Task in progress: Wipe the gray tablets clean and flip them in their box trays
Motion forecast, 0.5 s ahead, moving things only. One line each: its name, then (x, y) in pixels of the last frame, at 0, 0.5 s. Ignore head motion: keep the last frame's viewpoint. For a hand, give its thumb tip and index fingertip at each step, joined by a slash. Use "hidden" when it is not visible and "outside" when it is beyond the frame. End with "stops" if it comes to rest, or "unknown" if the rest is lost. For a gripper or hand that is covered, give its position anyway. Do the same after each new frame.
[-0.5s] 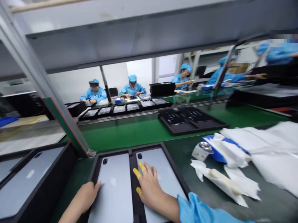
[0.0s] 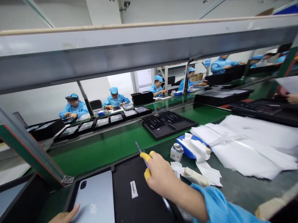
gray tablet: (92, 209) (95, 198)
gray tablet: (151, 173) (157, 178)
right hand: (149, 170)/(143, 158) (153, 164)/(151, 162)

